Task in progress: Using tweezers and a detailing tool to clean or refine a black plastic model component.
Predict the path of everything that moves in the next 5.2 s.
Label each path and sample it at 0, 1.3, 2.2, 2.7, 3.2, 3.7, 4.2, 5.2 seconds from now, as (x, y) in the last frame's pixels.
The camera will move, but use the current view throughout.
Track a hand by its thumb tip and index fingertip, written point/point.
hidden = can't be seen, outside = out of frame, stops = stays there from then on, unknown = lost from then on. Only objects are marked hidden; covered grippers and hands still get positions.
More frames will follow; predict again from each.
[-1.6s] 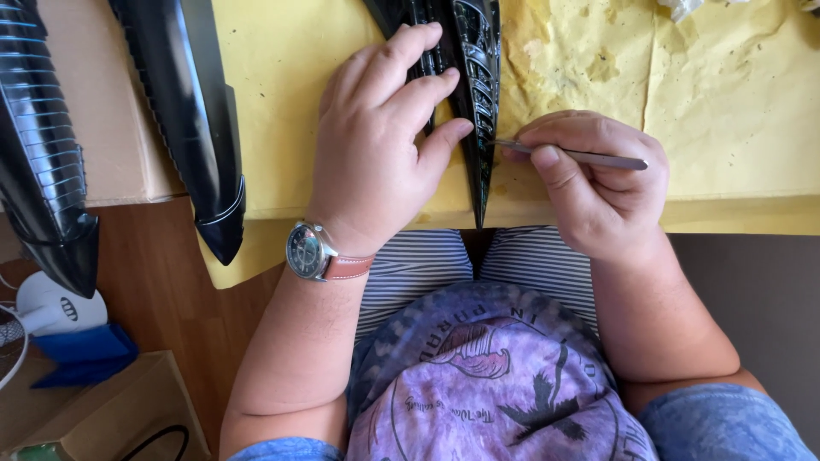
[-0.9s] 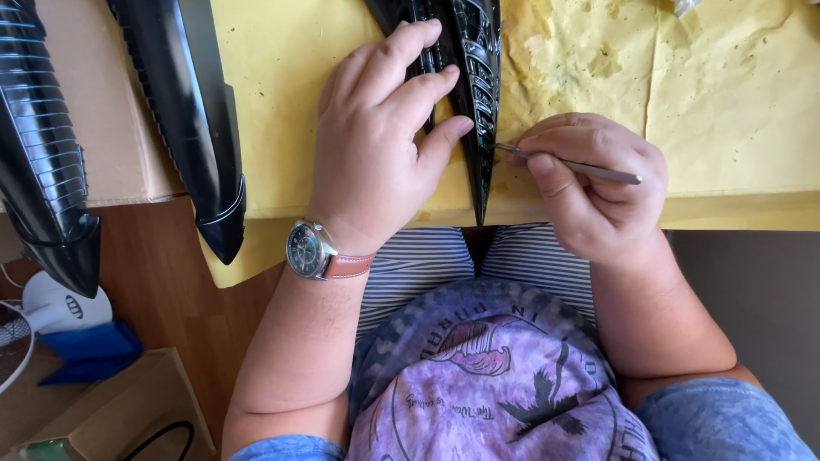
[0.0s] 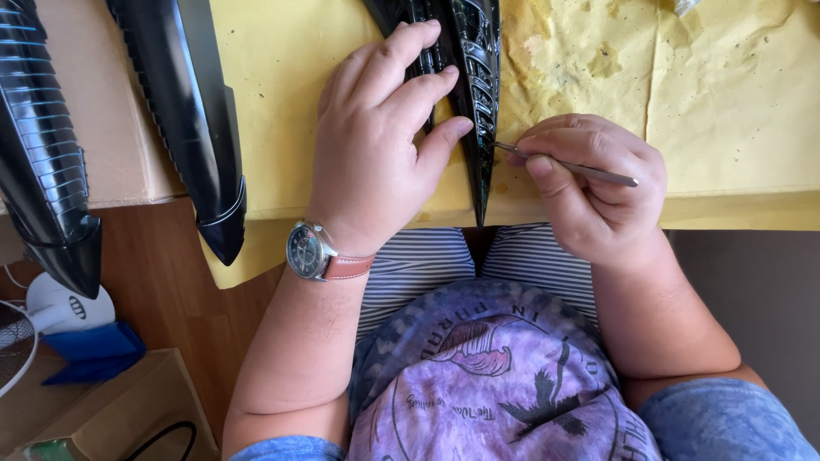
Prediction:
curved metal tweezers: (566, 165) (567, 168) (571, 168) (605, 151) (724, 103) (666, 138) (624, 144) (452, 147)
black pointed model part with lattice ribs: (464, 58) (461, 57) (463, 58) (467, 50) outside outside (423, 13) (406, 49)
left hand: (464, 115)/(452, 77) (465, 116)/(451, 76) (465, 116)/(450, 77) (467, 115)/(454, 74) (443, 104)/(465, 67) (392, 122)/(430, 65) (358, 105)/(413, 74) (365, 97)/(405, 72)
right hand: (534, 153)/(527, 147) (537, 155)/(529, 152) (542, 152)/(531, 152) (577, 143)/(562, 144) (745, 101)/(711, 88) (638, 139)/(658, 131) (636, 147)/(637, 131) (460, 144)/(452, 143)

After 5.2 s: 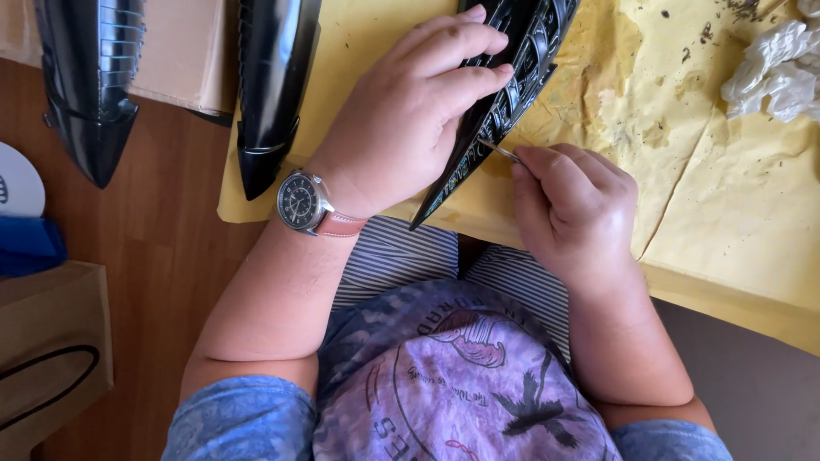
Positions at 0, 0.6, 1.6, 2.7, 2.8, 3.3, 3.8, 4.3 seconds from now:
curved metal tweezers: (518, 160) (511, 160) (531, 178) (516, 175) (517, 178) (519, 185) stops
black pointed model part with lattice ribs: (520, 54) (520, 53) (521, 54) (513, 83) (516, 84) (517, 81) stops
left hand: (461, 84)/(509, 75) (456, 83)/(509, 71) (455, 94)/(512, 74) (465, 106)/(511, 68) (464, 106)/(512, 68) (469, 104)/(511, 69) (473, 103)/(513, 70) (477, 100)/(514, 70)
right hand: (526, 159)/(520, 156) (522, 162)/(519, 160) (536, 181)/(536, 166) (527, 179)/(522, 176) (528, 181)/(522, 176) (532, 193)/(526, 184) stops

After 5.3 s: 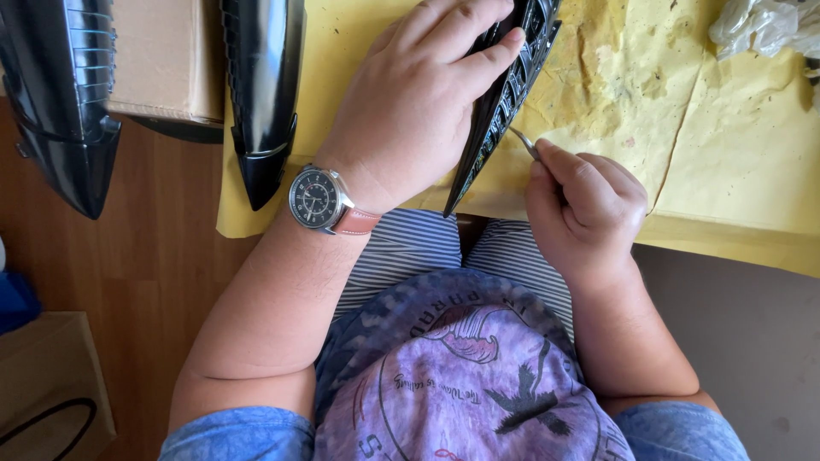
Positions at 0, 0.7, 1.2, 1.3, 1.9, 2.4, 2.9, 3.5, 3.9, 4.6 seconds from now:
black pointed model part with lattice ribs: (528, 38) (529, 37) (530, 37) (528, 37) (527, 37) (531, 34) (534, 34) (536, 35) (539, 26) (543, 24)
left hand: (476, 74)/(516, 41) (472, 76)/(516, 41) (472, 76)/(519, 41) (477, 76)/(518, 42) (473, 77)/(517, 41) (475, 71)/(522, 38) (475, 71)/(525, 36) (480, 69)/(530, 36) stops

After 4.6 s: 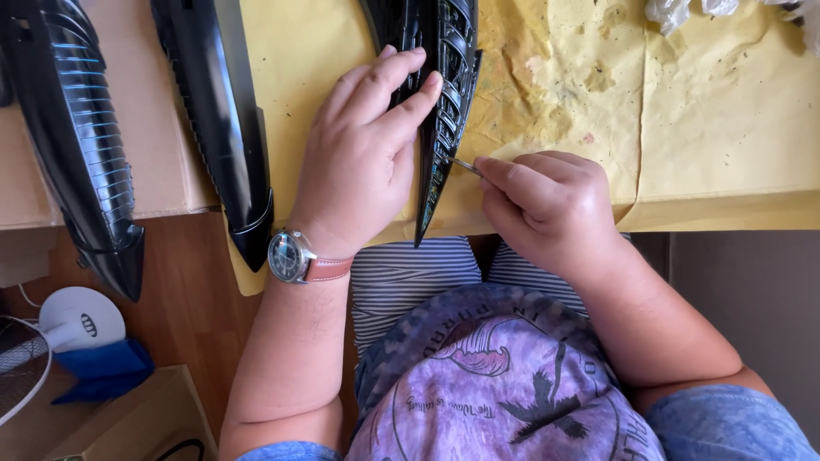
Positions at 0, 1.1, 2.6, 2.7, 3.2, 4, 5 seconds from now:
curved metal tweezers: (479, 173) (475, 173) (594, 175) (599, 170) (556, 164) (513, 153) (487, 167)
black pointed model part with lattice ribs: (443, 67) (442, 67) (441, 44) (441, 45) (443, 47) (442, 53) (444, 56)
right hand: (489, 177)/(484, 167) (487, 177)/(482, 170) (576, 170)/(578, 155) (582, 169)/(582, 151) (573, 172)/(563, 160) (526, 156)/(530, 154) (498, 166)/(500, 166)

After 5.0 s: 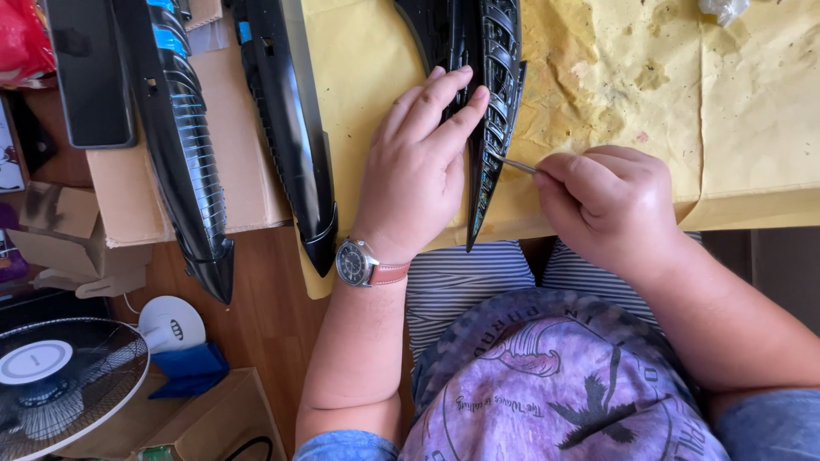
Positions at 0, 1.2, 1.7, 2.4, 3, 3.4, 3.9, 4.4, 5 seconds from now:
curved metal tweezers: (533, 172) (582, 159) (564, 168) (538, 189) (533, 196) (530, 198) (535, 203) (533, 203) (536, 196)
black pointed model part with lattice ribs: (487, 72) (483, 66) (472, 78) (465, 88) (465, 87) (465, 88) (467, 86) stops
left hand: (450, 131)/(486, 93) (451, 130)/(483, 90) (445, 139)/(473, 96) stops
right hand: (544, 170)/(546, 170) (573, 162)/(568, 146) (547, 158)/(536, 148) (519, 170)/(509, 171) (514, 178)/(502, 176) stops

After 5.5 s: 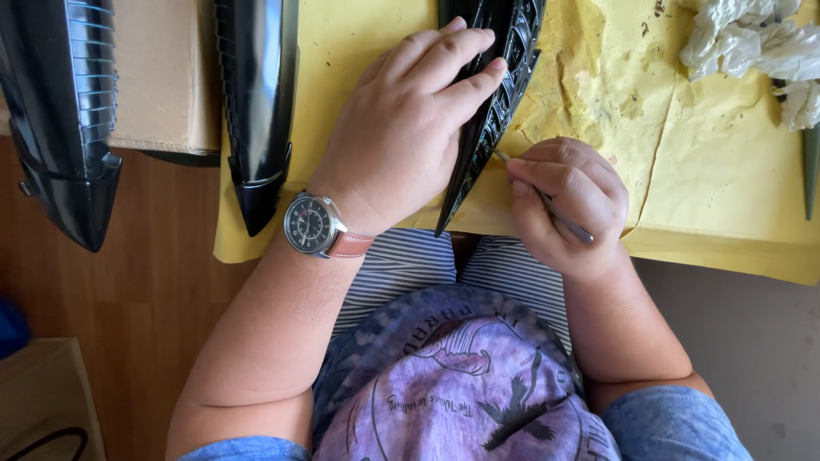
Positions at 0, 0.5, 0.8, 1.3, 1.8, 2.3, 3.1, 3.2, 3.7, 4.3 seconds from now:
curved metal tweezers: (546, 200) (550, 197) (567, 165) (546, 166) (552, 175) (540, 175) (546, 190) stops
right hand: (524, 171)/(514, 169) (526, 173)/(515, 171) (549, 143)/(535, 139) (529, 141)/(520, 133) (535, 152)/(524, 147) (527, 142)/(518, 136) (536, 166)/(522, 163) (536, 169)/(523, 166) (539, 162)/(526, 159) (537, 160)/(524, 157)

